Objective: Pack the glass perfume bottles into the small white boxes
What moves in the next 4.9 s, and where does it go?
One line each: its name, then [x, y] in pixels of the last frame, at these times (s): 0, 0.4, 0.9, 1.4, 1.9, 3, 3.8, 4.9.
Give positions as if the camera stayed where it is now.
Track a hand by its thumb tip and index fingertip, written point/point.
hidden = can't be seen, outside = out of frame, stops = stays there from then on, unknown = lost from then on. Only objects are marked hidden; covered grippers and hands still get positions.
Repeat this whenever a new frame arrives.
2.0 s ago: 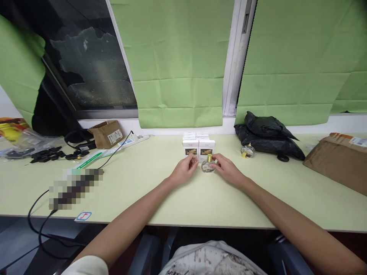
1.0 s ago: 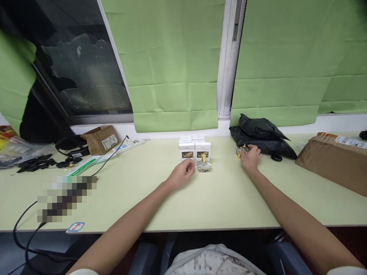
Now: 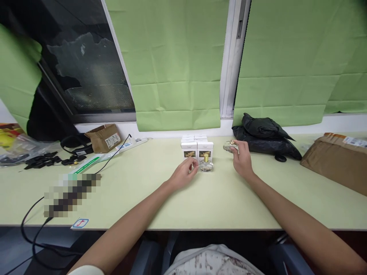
glass perfume bottle: [231, 147] [208, 165] [204, 172] stops
left hand: [197, 167]/[198, 168] [205, 176]/[201, 168] [205, 176]/[199, 174] [205, 177]/[197, 176] stops
right hand: [234, 148]/[232, 142] [214, 165]/[209, 158] [208, 172]/[203, 166] [206, 175]/[202, 169] [226, 152]/[223, 151] [243, 153]/[242, 151] [209, 169]/[203, 166] [209, 169]/[203, 168]

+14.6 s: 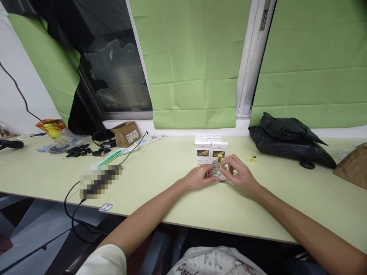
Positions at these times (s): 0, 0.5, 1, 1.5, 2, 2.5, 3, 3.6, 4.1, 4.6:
gold bottle cap: [253, 159] [253, 159] [253, 159] [253, 159] [250, 160] [247, 160] [229, 157] [222, 166] stops
right hand: [223, 170]/[222, 168] [223, 170]/[221, 168] [223, 169]/[221, 168] [225, 167]/[225, 169] [248, 155]/[246, 154] [253, 160]/[248, 158] [233, 160]/[230, 155] [226, 167]/[222, 163] [225, 169]/[219, 166] [225, 169]/[219, 165]

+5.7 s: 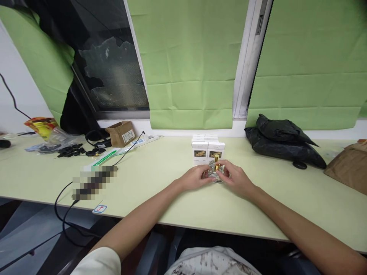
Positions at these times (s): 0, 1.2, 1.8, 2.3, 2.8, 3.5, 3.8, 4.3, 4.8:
small white perfume box: [200, 153] [200, 154] [199, 151] [204, 155] [206, 157] [206, 157] [207, 157] [197, 148] [200, 151]
left hand: [216, 180]/[212, 175] [201, 157]/[194, 151] [199, 155]/[195, 148] [201, 159]/[199, 152] [199, 160]/[201, 153] [199, 160]/[201, 153] [201, 161]/[202, 152] [199, 154]/[194, 148] [201, 156]/[196, 150]
right hand: [220, 172]/[216, 166] [217, 174]/[220, 174] stops

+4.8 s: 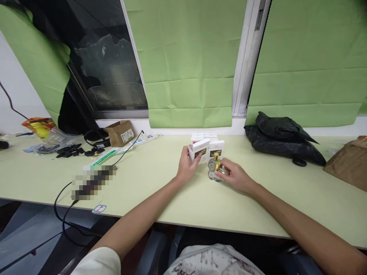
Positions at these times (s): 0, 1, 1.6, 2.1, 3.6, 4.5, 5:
glass perfume bottle: [217, 174] [225, 162] [233, 153] [221, 166] [220, 161] stops
gold bottle cap: [218, 165] [232, 154] [245, 148] [227, 158] [234, 159] [228, 162] [223, 156]
small white perfume box: [199, 150] [206, 156] [204, 156] hidden [209, 166] [213, 168] [216, 173]
left hand: [200, 155]/[195, 148] [205, 163]/[202, 153] [205, 163]/[199, 153] unknown
right hand: [217, 172]/[219, 171] [227, 158]/[235, 163] [237, 152]/[241, 155] [223, 164]/[232, 168] [227, 164]/[227, 158] [222, 169]/[224, 156] [225, 165]/[225, 151]

